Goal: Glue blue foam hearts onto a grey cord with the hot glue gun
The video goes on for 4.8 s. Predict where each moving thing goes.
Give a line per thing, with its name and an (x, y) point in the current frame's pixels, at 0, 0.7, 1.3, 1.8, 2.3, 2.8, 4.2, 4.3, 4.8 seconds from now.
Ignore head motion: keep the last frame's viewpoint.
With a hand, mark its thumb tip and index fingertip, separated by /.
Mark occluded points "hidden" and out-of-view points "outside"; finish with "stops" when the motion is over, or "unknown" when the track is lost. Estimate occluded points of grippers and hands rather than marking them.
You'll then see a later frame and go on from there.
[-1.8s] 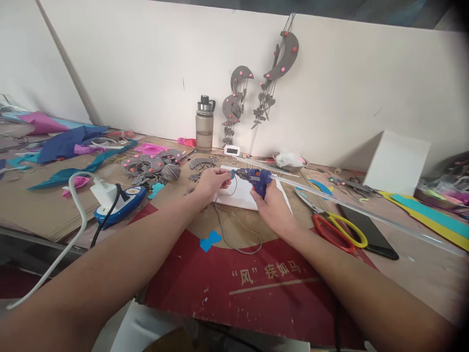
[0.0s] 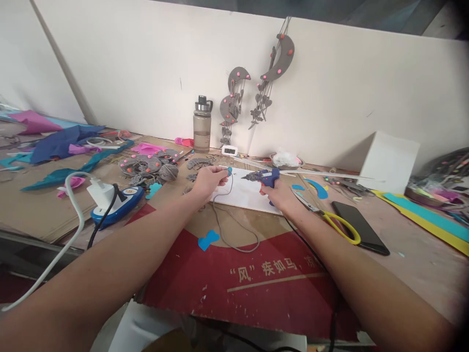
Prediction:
blue hot glue gun: (265, 178) (244, 183) stops
small blue foam heart: (229, 170) (241, 171) (242, 174) (241, 177) (242, 179) (242, 181) (241, 182) (241, 180) (215, 160)
grey cord: (226, 242) (225, 239) (234, 248) (235, 248) (236, 248) (237, 248) (237, 248) (237, 248) (238, 228)
left hand: (231, 172)/(229, 173) (239, 172)/(238, 172) (243, 174)/(238, 176) (240, 175)/(237, 180) (238, 180)/(239, 183) (241, 180)/(242, 185) (240, 182)/(241, 184) (238, 181)/(240, 184) (214, 158)/(214, 160)
right hand: (261, 186)/(263, 188) (239, 177)/(247, 168) (247, 174)/(246, 175) (247, 174)/(246, 175) (245, 175)/(242, 177) (247, 179)/(245, 181) (246, 179)/(244, 181) (245, 179)/(242, 180) (235, 183)/(232, 190)

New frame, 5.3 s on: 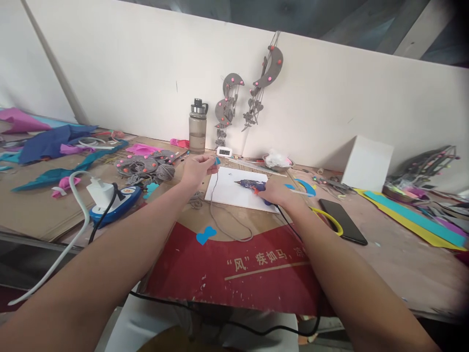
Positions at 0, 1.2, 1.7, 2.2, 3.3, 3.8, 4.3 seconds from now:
blue hot glue gun: (254, 186) (247, 166) (245, 167) (244, 167) (255, 172) (243, 181) (243, 181)
small blue foam heart: (218, 161) (220, 167) (222, 168) (219, 166) (218, 165) (234, 172) (238, 175)
left hand: (217, 159)/(216, 162) (220, 166)/(218, 167) (223, 168)/(219, 169) (219, 165)/(215, 167) (220, 165)/(216, 168) (231, 174)/(233, 172) (236, 175)/(238, 173)
right hand: (256, 194)/(265, 197) (246, 180)/(243, 172) (244, 180)/(243, 167) (244, 180)/(242, 169) (253, 181)/(256, 183) (248, 172)/(251, 175) unknown

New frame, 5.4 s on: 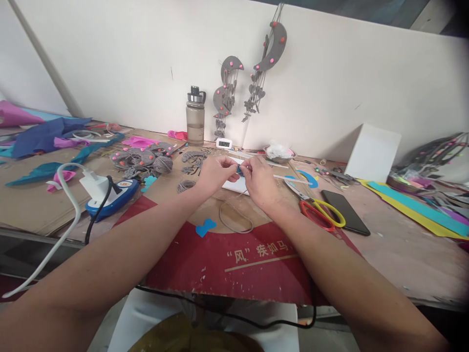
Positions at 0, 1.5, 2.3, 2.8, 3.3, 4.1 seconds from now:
blue hot glue gun: hidden hidden (252, 176) (253, 166) (254, 154) (244, 158)
small blue foam heart: (239, 169) (234, 168) (216, 149) (225, 165) (220, 163) (221, 159)
grey cord: (229, 228) (229, 228) (238, 205) (237, 206) (235, 207) (236, 203)
left hand: (238, 169)/(238, 169) (232, 167)/(232, 167) (213, 148)/(212, 149) (224, 164)/(222, 164) (220, 162)/(217, 163) (220, 157)/(217, 160)
right hand: (244, 166)/(242, 170) (241, 170)/(240, 171) (258, 169)/(262, 175) unknown

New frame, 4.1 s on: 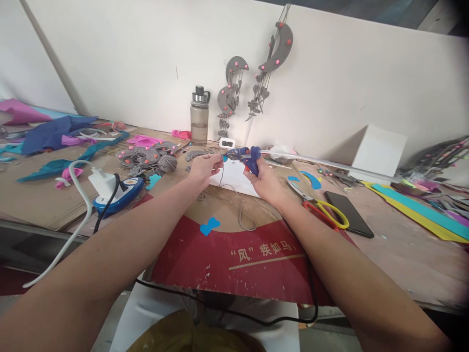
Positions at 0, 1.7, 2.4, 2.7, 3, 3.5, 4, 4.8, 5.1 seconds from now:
blue hot glue gun: (248, 157) (260, 166) (243, 170) stops
small blue foam heart: (225, 158) (224, 157) (240, 161) (240, 163) (241, 165) (245, 167) stops
grey cord: (240, 202) (239, 204) (241, 209) stops
left hand: (224, 156)/(221, 160) (224, 157)/(221, 158) (236, 163)/(237, 163) (236, 163)/(236, 165) (238, 164)/(236, 167) (244, 166)/(241, 169) stops
right hand: (247, 173)/(247, 158) (258, 176)/(261, 175) (240, 168)/(248, 163) (244, 164)/(246, 168) (246, 163)/(248, 169) (249, 164)/(248, 167) (248, 168)/(248, 172) stops

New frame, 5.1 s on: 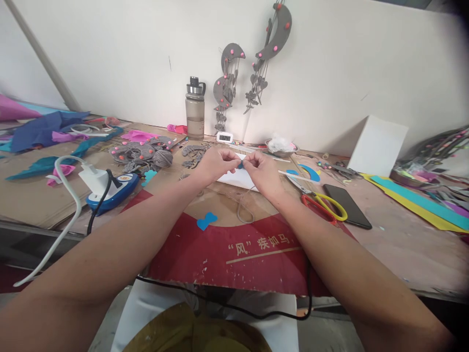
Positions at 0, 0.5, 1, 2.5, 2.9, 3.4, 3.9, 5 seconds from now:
blue hot glue gun: (241, 164) (241, 164) (253, 168) (250, 147) (247, 149) stops
small blue foam heart: (241, 163) (213, 145) (213, 138) (220, 148) (222, 150) (221, 148) (222, 148) (218, 146)
grey cord: (239, 206) (239, 200) (216, 210) stops
left hand: (240, 163)/(240, 166) (212, 145)/(212, 147) (213, 137)/(211, 140) (220, 147)/(217, 148) (224, 148)/(219, 150) (224, 146)/(218, 149) (224, 147)/(219, 149) (221, 144)/(216, 147)
right hand: (245, 162)/(245, 166) (231, 168)/(225, 173) (259, 162)/(261, 163) (247, 163)/(249, 148) (247, 163)/(246, 149) (246, 162)/(246, 149) (245, 162)/(246, 144) (245, 163)/(245, 143)

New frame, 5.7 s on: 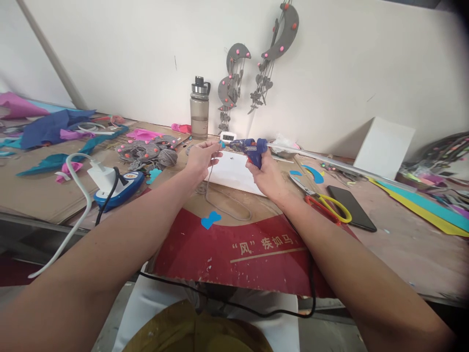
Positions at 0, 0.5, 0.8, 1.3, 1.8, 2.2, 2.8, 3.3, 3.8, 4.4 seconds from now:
blue hot glue gun: (252, 150) (259, 164) (249, 168) stops
small blue foam heart: (222, 145) (230, 148) (240, 152) (243, 153) (244, 154) (245, 155) (246, 158) (244, 156) (244, 156) (246, 163)
grey cord: (216, 208) (218, 207) (223, 208) (233, 216) (234, 216) stops
left hand: (224, 144)/(219, 146) (230, 147)/(227, 148) (237, 153)/(237, 154) (239, 155)/(242, 151) (240, 153)/(241, 153) (242, 155)/(243, 156) (247, 160)/(248, 157) (240, 155)/(240, 158) (241, 154)/(240, 158) (246, 162)/(245, 163)
right hand: (249, 164)/(249, 147) (259, 173)/(263, 175) (254, 156)/(258, 160) (247, 156)/(250, 159) (246, 156)/(248, 164) (247, 156)/(250, 165) (251, 158)/(250, 161) (247, 160)/(251, 155) (249, 156)/(247, 161) (252, 161)/(251, 167)

